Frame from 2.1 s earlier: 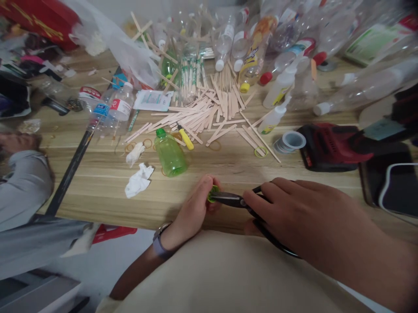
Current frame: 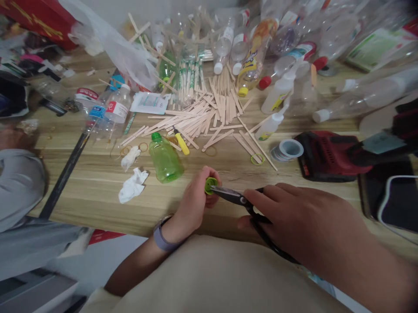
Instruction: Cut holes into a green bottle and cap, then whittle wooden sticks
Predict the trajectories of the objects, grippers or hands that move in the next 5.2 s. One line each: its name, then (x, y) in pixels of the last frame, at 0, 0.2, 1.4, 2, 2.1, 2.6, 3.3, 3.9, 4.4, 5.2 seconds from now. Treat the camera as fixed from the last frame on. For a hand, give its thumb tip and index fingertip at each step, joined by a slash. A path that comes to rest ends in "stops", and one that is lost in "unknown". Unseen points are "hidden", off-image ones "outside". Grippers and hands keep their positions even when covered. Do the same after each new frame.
lime green bottle cap: (211, 185) (212, 188) (202, 188) (206, 189) (207, 189) (209, 189) (207, 189) (206, 193) (210, 195) (212, 198)
black-handled scissors: (253, 210) (251, 209) (253, 222) (246, 207) (246, 205) (247, 206) (254, 209) (250, 200) (249, 194) (253, 199)
left hand: (209, 168)/(215, 184) (212, 177)/(216, 186) (194, 170)/(204, 184) (197, 171)/(209, 185) (198, 171)/(209, 186) (201, 171)/(211, 186) (199, 170)/(210, 184) (200, 168)/(207, 188) (212, 167)/(207, 188) (216, 177)/(209, 192)
right hand: (252, 213)/(254, 205) (250, 213)/(255, 208) (230, 229)/(241, 213) (253, 204)/(248, 205) (256, 200)/(249, 202) (247, 205)/(246, 200) (241, 228)/(247, 196) (270, 197)/(253, 199) (274, 192)/(253, 197) (263, 198)/(254, 197)

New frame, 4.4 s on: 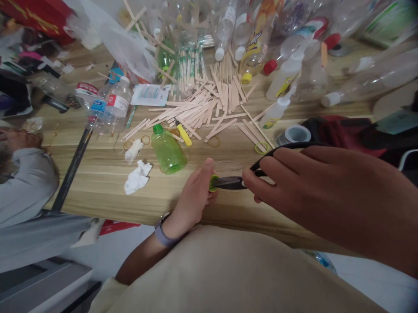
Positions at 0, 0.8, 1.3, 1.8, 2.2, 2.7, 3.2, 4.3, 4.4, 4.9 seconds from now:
lime green bottle cap: (214, 183) (216, 187) (215, 184) (214, 182) (215, 183) (215, 189) (211, 191) (208, 167) (209, 168) (215, 170)
black-handled scissors: (254, 180) (258, 186) (261, 197) (259, 194) (257, 179) (259, 213) (251, 210) (257, 192) (261, 195) (259, 195)
left hand: (215, 154)/(211, 177) (219, 165)/(213, 181) (216, 164)/(211, 182) (215, 163)/(212, 183) (218, 161)/(212, 181) (234, 189)/(220, 183) (233, 190)/(226, 197) (210, 171)/(209, 156) (213, 174)/(210, 158) (222, 179)/(216, 162)
right hand: (280, 176)/(258, 184) (268, 185)/(259, 184) (247, 207)/(250, 192) (255, 203)/(259, 191) (279, 183)/(257, 187) (270, 210)/(245, 227) (258, 237)/(236, 223) (242, 198)/(246, 177) (250, 202)/(251, 180) (252, 203)/(254, 179)

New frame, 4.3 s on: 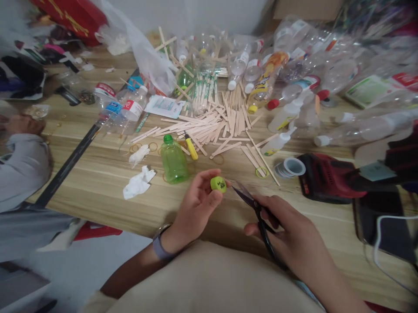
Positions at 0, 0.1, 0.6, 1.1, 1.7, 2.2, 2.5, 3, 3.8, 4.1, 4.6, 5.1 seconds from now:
lime green bottle cap: (218, 184) (219, 186) (224, 188) (225, 192) (226, 196) (224, 193) (223, 194) (223, 194) (225, 197) (222, 195) stops
black-handled scissors: (260, 215) (263, 218) (262, 218) (265, 221) stops
left hand: (221, 189)/(219, 174) (223, 193)/(220, 176) (230, 198)/(226, 180) (231, 201)/(228, 184) (231, 202)/(229, 188) (220, 192)/(229, 184) (220, 194)/(229, 184) (221, 195)/(229, 185) (223, 194)/(233, 191) (221, 187)/(230, 187) (221, 186)/(229, 188) (220, 192)/(226, 185)
right hand: (246, 220)/(250, 199) (253, 224)/(254, 203) (256, 225)/(257, 202) (260, 229)/(261, 205) (267, 223)/(262, 205) (258, 232)/(260, 205) (260, 232)/(261, 205) (257, 236)/(259, 211) (264, 228)/(260, 212) (253, 237)/(258, 209) (250, 235)/(256, 211) (251, 234)/(259, 215)

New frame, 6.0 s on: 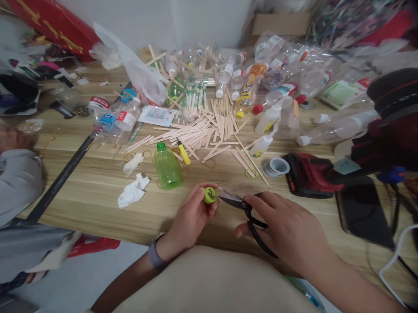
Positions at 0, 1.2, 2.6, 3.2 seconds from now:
lime green bottle cap: (210, 195) (209, 196) (210, 206) (211, 207)
black-handled scissors: (250, 216) (247, 216) (245, 224) (252, 219)
left hand: (206, 185)/(215, 189) (205, 182)/(214, 195) (209, 190)/(209, 214) (209, 189)/(211, 220)
right hand: (239, 226)/(246, 204) (239, 224)/(244, 204) (234, 231)/(238, 212) (243, 217)/(247, 205)

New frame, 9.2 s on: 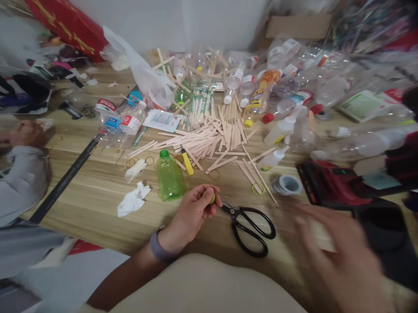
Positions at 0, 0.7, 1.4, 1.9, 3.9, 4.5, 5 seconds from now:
lime green bottle cap: (212, 198) (221, 191) (228, 185) stops
black-handled scissors: (240, 221) (244, 226) (301, 220) (330, 238) (261, 243) (265, 230) (258, 230)
small green plastic bottle: (169, 177) (169, 177) (167, 175) (197, 205) hidden (213, 214) (213, 213)
left hand: (220, 190)/(218, 194) (231, 183)/(235, 175) (175, 176)/(161, 159) (196, 195)/(210, 198) unknown
right hand: (298, 224)/(297, 212) (253, 239)/(246, 221) (280, 239)/(278, 211) (288, 216)/(285, 203) (262, 223)/(254, 224) (255, 217)/(261, 231) (255, 216)/(253, 223)

